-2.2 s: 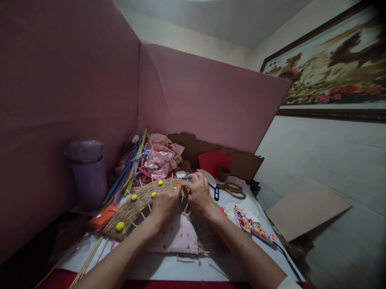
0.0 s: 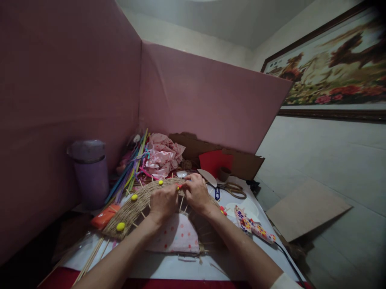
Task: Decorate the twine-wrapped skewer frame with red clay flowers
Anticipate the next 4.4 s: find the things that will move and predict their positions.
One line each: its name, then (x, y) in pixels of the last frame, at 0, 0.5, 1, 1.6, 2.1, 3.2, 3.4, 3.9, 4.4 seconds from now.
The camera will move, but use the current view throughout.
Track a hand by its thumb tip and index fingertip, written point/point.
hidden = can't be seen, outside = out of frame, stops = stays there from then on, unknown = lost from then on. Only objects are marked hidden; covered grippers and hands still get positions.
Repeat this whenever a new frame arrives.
left hand: (177, 189)/(175, 192) (176, 189)/(175, 193) (176, 189)/(175, 191) (175, 189)/(174, 192) (175, 189)/(175, 192) (175, 189)/(175, 192) (175, 189)/(175, 191) (176, 189)/(175, 192) (174, 185)/(174, 182)

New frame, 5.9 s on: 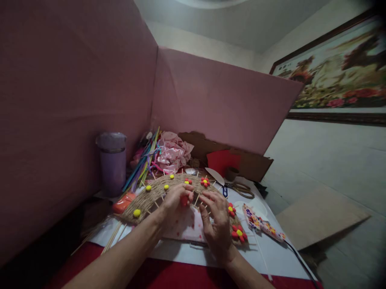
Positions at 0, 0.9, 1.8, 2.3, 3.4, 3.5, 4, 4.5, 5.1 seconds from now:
red clay lump: (185, 201) (193, 208) (201, 204) (201, 203) hidden hidden (193, 199) (190, 195) (200, 203)
left hand: (191, 196)/(193, 189) (197, 207)/(201, 190) (206, 201)/(203, 203) (202, 201)/(198, 199) (201, 192)/(197, 194) (203, 197)/(200, 197) (200, 194)/(203, 192) (202, 196)/(195, 198) (206, 195)/(198, 206)
right hand: (203, 208)/(199, 199) (202, 208)/(199, 205) (205, 206)/(202, 205) (202, 206)/(201, 198) (212, 197)/(207, 200) (208, 200)/(205, 199) (205, 201)/(206, 202) (203, 204)/(204, 204) (202, 206)/(204, 205)

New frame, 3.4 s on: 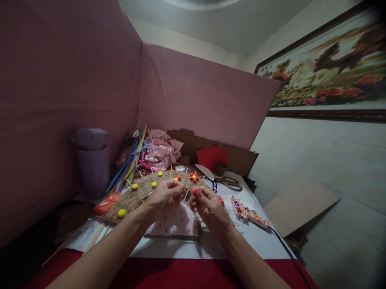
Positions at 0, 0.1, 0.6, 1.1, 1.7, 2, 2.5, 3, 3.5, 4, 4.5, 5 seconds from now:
red clay lump: hidden hidden (180, 193) (177, 189) (187, 197) (181, 205) hidden hidden hidden hidden hidden hidden
small red clay petal: (194, 192) (193, 193) (192, 192) (191, 194) (192, 195) (192, 195) (192, 196) (192, 207) (192, 209) (194, 205) (196, 201) (198, 196)
left hand: (188, 186)/(184, 188) (190, 191)/(188, 191) (187, 188)/(190, 186) (189, 190)/(183, 192) (192, 188)/(185, 200) (193, 192)/(184, 202) (192, 190)/(188, 195) (183, 191)/(184, 188) (184, 191)/(184, 191) (196, 194)/(192, 208) (196, 195)/(191, 205) (196, 193)/(200, 200)
right hand: (199, 189)/(194, 193) (195, 193)/(193, 193) (192, 195)/(193, 195) (191, 198)/(192, 198) (190, 200)/(192, 199) (194, 198)/(192, 201) (194, 197)/(193, 196) (193, 208)/(193, 210) (196, 209)/(193, 212) (195, 199)/(193, 197) (198, 196)/(193, 191) (212, 190)/(203, 221)

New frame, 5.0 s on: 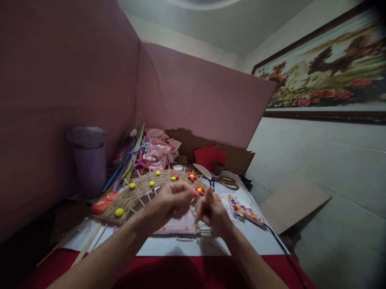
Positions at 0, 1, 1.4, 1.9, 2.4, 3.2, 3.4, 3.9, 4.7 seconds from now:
red clay lump: hidden (184, 201) hidden hidden hidden (177, 199) (174, 197) (179, 196) (182, 193)
left hand: (193, 191)/(197, 198) (191, 188)/(185, 206) (196, 190)/(188, 199) (194, 191)/(188, 199) (194, 193)/(189, 199) (185, 193)/(187, 191) (182, 189)/(183, 191) (186, 193)/(188, 190) (184, 193)/(187, 186)
right hand: (209, 188)/(199, 218) (192, 197)/(190, 196) (193, 196)/(193, 198) (192, 197)/(193, 198) (193, 197)/(192, 196) (198, 193)/(197, 192) (202, 187)/(199, 186) (199, 188)/(197, 189) (198, 189)/(196, 190)

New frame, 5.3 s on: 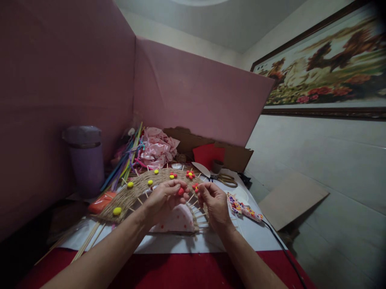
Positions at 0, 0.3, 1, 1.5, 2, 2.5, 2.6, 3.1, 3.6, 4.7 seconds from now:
red clay lump: (180, 192) (178, 194) (177, 202) hidden hidden hidden hidden hidden hidden hidden
small red clay petal: (197, 189) (194, 189) (194, 191) (194, 193) (188, 188) (183, 183) (179, 180) (174, 179) stops
left hand: (184, 188)/(186, 186) (181, 192)/(185, 185) (187, 192)/(187, 187) (190, 189)/(190, 196) (189, 192)/(186, 199) (174, 186)/(178, 189) (169, 188)/(174, 189) (170, 194)/(174, 195) stops
right hand: (200, 185)/(199, 190) (197, 187)/(196, 187) (196, 188)/(193, 187) (189, 194)/(191, 192) (189, 198)/(185, 195) (185, 183)/(184, 187) (181, 180)/(181, 183) (176, 179)/(177, 181) (174, 179)/(176, 181) (178, 187)/(173, 178)

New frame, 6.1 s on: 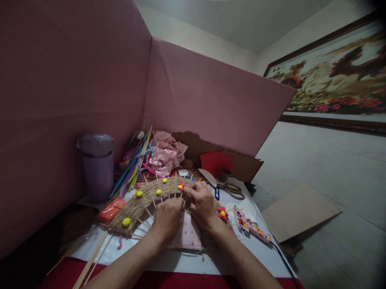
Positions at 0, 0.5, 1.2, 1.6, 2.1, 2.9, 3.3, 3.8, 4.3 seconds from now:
left hand: (177, 207)/(183, 208) (178, 206)/(183, 207) (178, 207)/(183, 207) (178, 207)/(182, 208) (183, 194)/(184, 193) (199, 207)/(197, 207) (198, 204)/(195, 207) (198, 207)/(195, 208) (198, 208)/(193, 207)
right hand: (186, 195)/(183, 189) (186, 198)/(180, 190) (186, 198)/(182, 190) (186, 198)/(182, 189) (200, 194)/(194, 188) (197, 215)/(194, 211) stops

